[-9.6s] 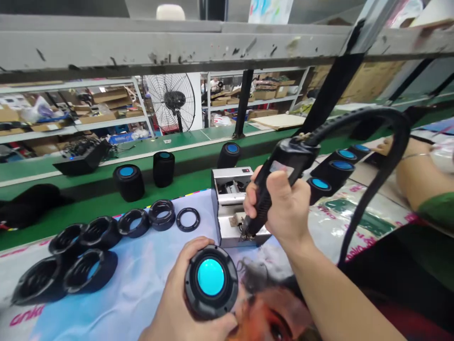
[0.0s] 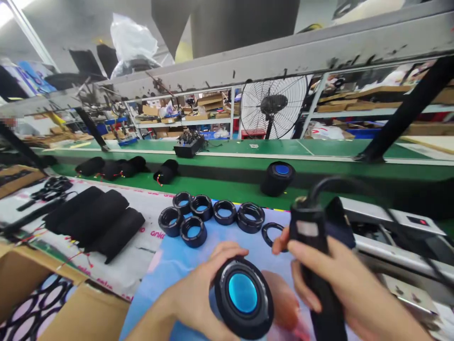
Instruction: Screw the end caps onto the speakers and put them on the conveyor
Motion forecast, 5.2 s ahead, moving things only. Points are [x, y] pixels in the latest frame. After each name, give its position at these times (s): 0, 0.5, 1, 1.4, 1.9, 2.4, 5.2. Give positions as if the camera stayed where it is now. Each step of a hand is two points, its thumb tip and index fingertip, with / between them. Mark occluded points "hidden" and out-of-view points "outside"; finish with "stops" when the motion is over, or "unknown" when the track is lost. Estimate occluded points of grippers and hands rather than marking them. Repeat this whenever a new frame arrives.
black electric screwdriver: [316, 270] [305, 267] [299, 265] [296, 265] [322, 313] [288, 310] [297, 331]
black speaker with blue end: [241, 296] [246, 312] [248, 308] [240, 303] [205, 301] [215, 301] [250, 320]
black end cap ring: [274, 234] [274, 234] [274, 234] [273, 233] [272, 306] [271, 304] [249, 319]
left hand: outside/[246, 251] [246, 329]/[247, 281] outside/[243, 277] [234, 293]/[239, 265] outside/[207, 259] outside/[215, 259] outside/[244, 262]

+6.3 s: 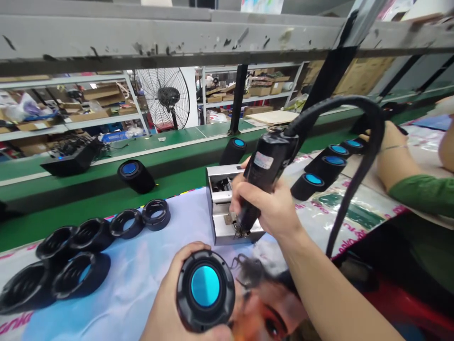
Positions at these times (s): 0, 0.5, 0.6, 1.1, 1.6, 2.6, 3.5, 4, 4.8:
black electric screwdriver: [261, 182] [307, 167] hidden hidden hidden hidden hidden hidden hidden
black speaker with blue end: [206, 289] [211, 285] [212, 281] [216, 278] [212, 279] [209, 264] [208, 264] [208, 264] [209, 274]
black end cap ring: [206, 289] [210, 286] [211, 282] [215, 278] [211, 279] [208, 265] [208, 265] [207, 265] [209, 274]
left hand: [239, 339]/[203, 250] [224, 328]/[206, 250] [224, 326]/[207, 251] [232, 335]/[209, 254] [232, 336]/[211, 257] outside/[209, 248] unknown
right hand: [230, 183]/[243, 176] [292, 160]/[269, 167] unknown

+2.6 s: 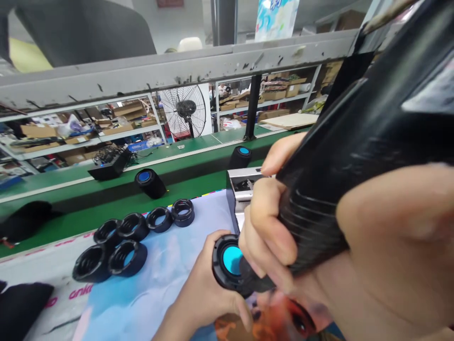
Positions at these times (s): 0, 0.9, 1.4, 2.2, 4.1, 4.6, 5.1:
black electric screwdriver: hidden [290, 181] hidden [362, 128] hidden hidden [243, 170]
black speaker with blue end: [232, 262] [232, 262] [231, 262] [234, 270] [214, 171] stops
black speaker with blue end: [150, 183] [150, 183] [150, 183] [150, 183] [150, 183] [127, 184] [128, 253]
black speaker body with wires: [27, 221] [27, 221] [27, 221] [27, 221] [168, 177] [99, 218] [99, 218]
black end cap ring: [232, 261] [232, 261] [232, 261] [234, 269] [217, 161] stops

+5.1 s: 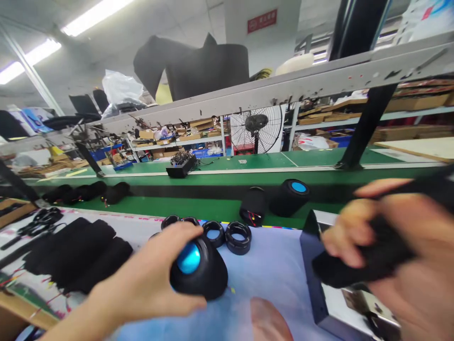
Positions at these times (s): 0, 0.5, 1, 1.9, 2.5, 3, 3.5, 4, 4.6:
black electric screwdriver: [387, 237] [253, 243] [278, 285] [280, 308] [282, 327] [280, 327] outside hidden outside
black speaker with blue end: [199, 267] [216, 320] [221, 326] [225, 323] [233, 327] [234, 328] [230, 331] outside outside
black end cap ring: [238, 234] [236, 234] [240, 280] [228, 318] [235, 325] [235, 326] [231, 330] outside outside
left hand: [201, 294]/[205, 231] outside/[218, 267] outside/[231, 286] outside/[232, 281] outside/[227, 280] outside/[229, 284] outside/[230, 276] outside/[278, 298] outside/[316, 312]
right hand: [366, 188]/[355, 199] [231, 238]/[240, 221] [245, 306]/[238, 248] unknown

